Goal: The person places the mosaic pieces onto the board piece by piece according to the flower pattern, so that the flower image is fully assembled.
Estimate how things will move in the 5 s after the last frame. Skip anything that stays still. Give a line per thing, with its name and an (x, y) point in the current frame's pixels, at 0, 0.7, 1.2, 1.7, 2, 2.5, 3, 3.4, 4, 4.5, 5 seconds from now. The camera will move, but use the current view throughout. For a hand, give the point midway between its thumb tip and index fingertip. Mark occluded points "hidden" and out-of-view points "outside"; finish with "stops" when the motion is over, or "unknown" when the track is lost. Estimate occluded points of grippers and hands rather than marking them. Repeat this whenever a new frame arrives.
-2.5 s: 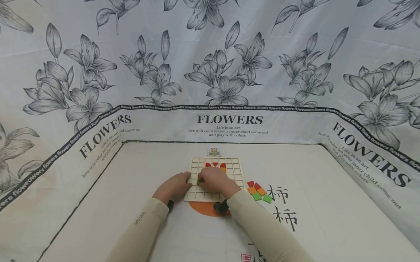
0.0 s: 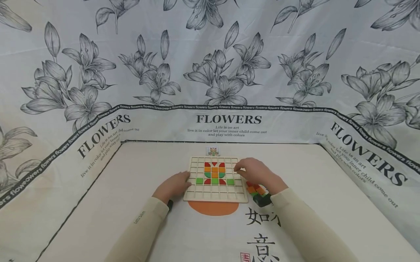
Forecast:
green square tile: (256, 196) (256, 196) (256, 196) (256, 196) (255, 196) (255, 196) (255, 196) (255, 197) (248, 192) (233, 187) (224, 187)
right hand: (242, 172) (256, 176) (260, 186) (260, 195) (260, 196) (260, 197) (260, 197) (261, 198) (254, 192) (239, 188) (229, 188)

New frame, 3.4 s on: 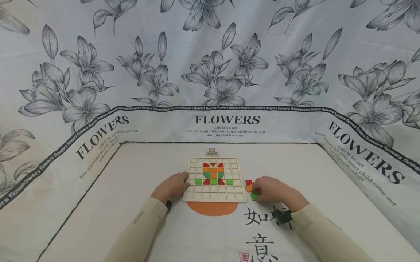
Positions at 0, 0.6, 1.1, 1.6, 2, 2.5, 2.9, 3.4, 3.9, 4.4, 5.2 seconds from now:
green square tile: (254, 196) (247, 192) (232, 187) (223, 187) (218, 189) (214, 191) stops
right hand: (260, 198) (253, 192) (237, 188) (228, 188) (223, 191) (219, 192) (220, 191) (220, 191) (221, 190) (236, 181) (258, 183)

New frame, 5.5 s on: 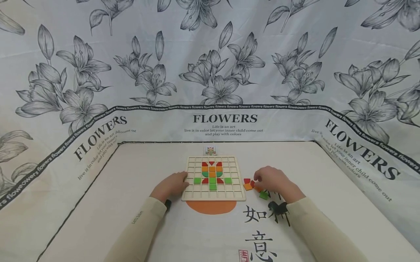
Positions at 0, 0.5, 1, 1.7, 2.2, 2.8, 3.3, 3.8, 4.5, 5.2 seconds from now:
orange square tile: (259, 188) (259, 188) (259, 187) (258, 180) (247, 178) (235, 178) (227, 182) (222, 184) (221, 186) (220, 187)
right hand: (260, 184) (265, 189) (268, 190) (263, 182) (253, 179) (240, 180) (233, 184) (227, 189) stops

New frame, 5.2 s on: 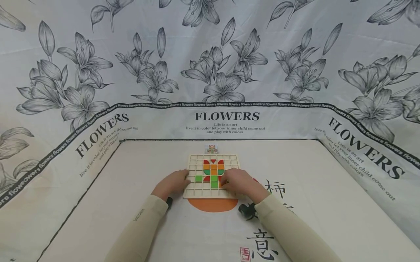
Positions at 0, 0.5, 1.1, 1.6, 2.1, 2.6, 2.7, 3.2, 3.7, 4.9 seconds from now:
orange square tile: (249, 185) (249, 185) (249, 185) (249, 185) (249, 185) (249, 186) (249, 186) (250, 186) (244, 182) (215, 180)
right hand: (228, 187) (236, 180) (248, 177) (253, 184) (254, 185) (255, 186) (255, 186) (257, 186) (249, 183) (220, 182)

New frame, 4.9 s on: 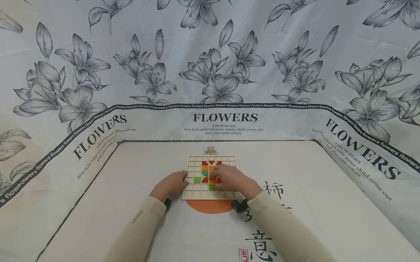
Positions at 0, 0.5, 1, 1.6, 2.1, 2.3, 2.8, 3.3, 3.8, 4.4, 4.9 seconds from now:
orange square tile: (213, 181) (208, 183) (204, 185) stops
right hand: (218, 183) (213, 185) (208, 188) (208, 188) (209, 188) (210, 188) (210, 187) (210, 187) (213, 187) (213, 188) (228, 182)

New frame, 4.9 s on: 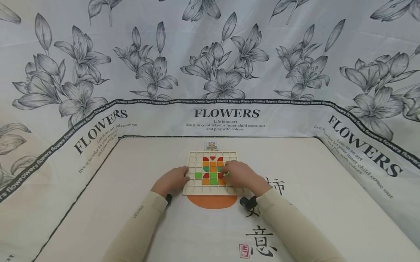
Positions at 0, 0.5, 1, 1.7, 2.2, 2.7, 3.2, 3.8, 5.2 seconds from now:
red quarter-circle tile: (254, 179) (254, 179) (254, 179) (254, 178) (253, 174) (241, 176) (230, 181) stops
right hand: (229, 178) (248, 174) (259, 177) (258, 180) (257, 177) (246, 176) (237, 177) (237, 180) (250, 175)

